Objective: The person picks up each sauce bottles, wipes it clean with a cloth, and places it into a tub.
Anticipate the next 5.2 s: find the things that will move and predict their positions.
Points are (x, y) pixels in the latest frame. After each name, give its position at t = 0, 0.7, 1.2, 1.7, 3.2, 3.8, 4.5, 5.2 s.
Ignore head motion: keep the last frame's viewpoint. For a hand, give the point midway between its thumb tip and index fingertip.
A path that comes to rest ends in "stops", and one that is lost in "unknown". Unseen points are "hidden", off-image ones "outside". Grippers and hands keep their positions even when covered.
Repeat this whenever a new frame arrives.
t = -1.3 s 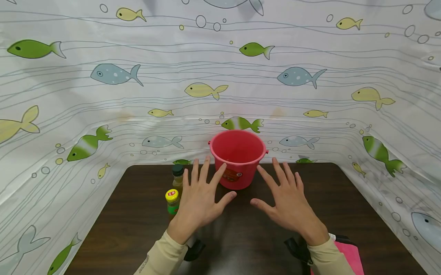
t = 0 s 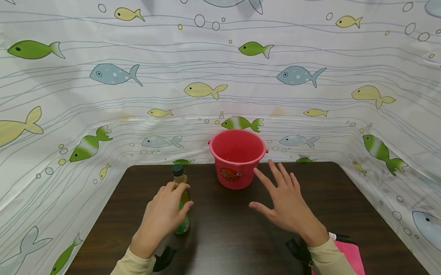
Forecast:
sauce bottle with yellow cap and green label: (181, 217) (179, 216) (202, 216) (227, 215) stops
pink cloth with black edging: (345, 257) (345, 257) (345, 257) (345, 257) (345, 257) (339, 255) (333, 251) (317, 242)
left hand: (185, 198) (176, 199) (200, 200) (227, 200) (230, 203) stops
right hand: (248, 188) (244, 195) (251, 194) (259, 194) (292, 239) (306, 247) (303, 237) (306, 220)

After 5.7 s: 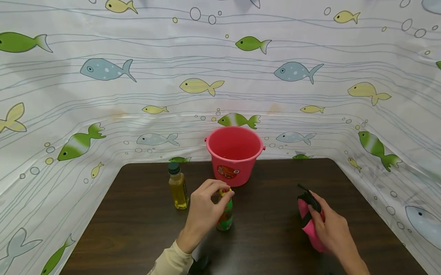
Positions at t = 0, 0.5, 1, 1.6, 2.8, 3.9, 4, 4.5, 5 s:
sauce bottle with yellow cap and green label: (225, 214) (225, 215) (225, 215) (225, 216) (220, 221) (224, 216) stops
pink cloth with black edging: (310, 220) (290, 206) (255, 203) (242, 214) (232, 218) (235, 229) (236, 229) (238, 234) (238, 234)
right hand: (306, 200) (293, 189) (258, 188) (240, 201) (227, 194) (232, 206) (232, 208) (229, 212) (228, 214)

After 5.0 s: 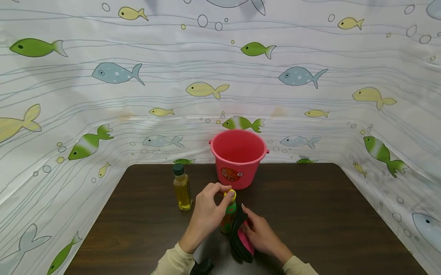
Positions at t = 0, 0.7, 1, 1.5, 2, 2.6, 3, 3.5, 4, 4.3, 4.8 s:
sauce bottle with yellow cap and green label: (228, 217) (227, 218) (228, 211) (230, 198) (230, 197) (230, 197) (230, 198) (229, 202) (227, 214) stops
pink cloth with black edging: (241, 235) (238, 233) (236, 226) (235, 219) (235, 214) (234, 214) (235, 215) (236, 227) (237, 232) (238, 234) (238, 236)
right hand: (231, 216) (230, 212) (230, 208) (230, 202) (232, 200) (230, 199) (231, 200) (233, 207) (233, 212) (236, 215) (232, 218)

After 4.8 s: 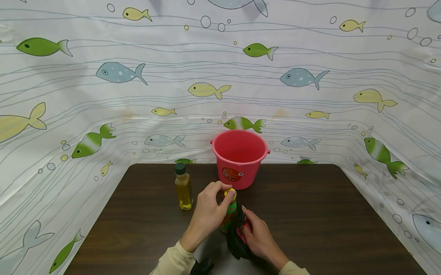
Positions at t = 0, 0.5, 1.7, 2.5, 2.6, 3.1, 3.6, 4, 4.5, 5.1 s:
sauce bottle with yellow cap and green label: (228, 215) (227, 216) (225, 220) (226, 220) (226, 220) (233, 199) (233, 200) (230, 211) (229, 216) (228, 216)
pink cloth with black edging: (239, 235) (239, 234) (240, 214) (239, 216) (238, 217) (235, 217) (236, 224) (237, 230) stops
right hand: (233, 218) (231, 214) (240, 199) (239, 202) (237, 202) (231, 201) (231, 206) (233, 211) (233, 214) (233, 215)

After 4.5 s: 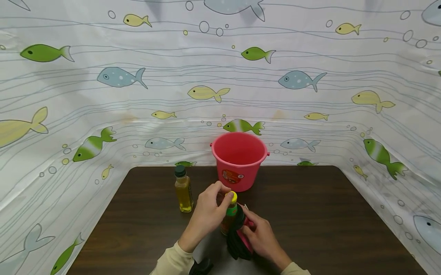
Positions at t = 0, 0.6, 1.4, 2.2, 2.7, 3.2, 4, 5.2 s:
pink cloth with black edging: (239, 235) (239, 234) (238, 222) (241, 215) (240, 215) (237, 220) (239, 236) (239, 237)
right hand: (233, 216) (233, 217) (237, 204) (242, 200) (240, 202) (231, 204) (231, 217) (235, 217)

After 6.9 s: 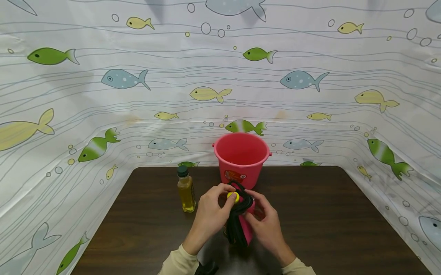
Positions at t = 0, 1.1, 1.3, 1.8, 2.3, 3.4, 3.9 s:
sauce bottle with yellow cap and green label: (232, 199) (231, 214) (231, 217) (231, 218) (230, 215) (226, 222) (225, 223)
pink cloth with black edging: (240, 216) (238, 232) (240, 237) (240, 238) (240, 234) (242, 216) (239, 217)
right hand: (239, 201) (232, 213) (233, 219) (234, 221) (235, 213) (243, 200) (236, 201)

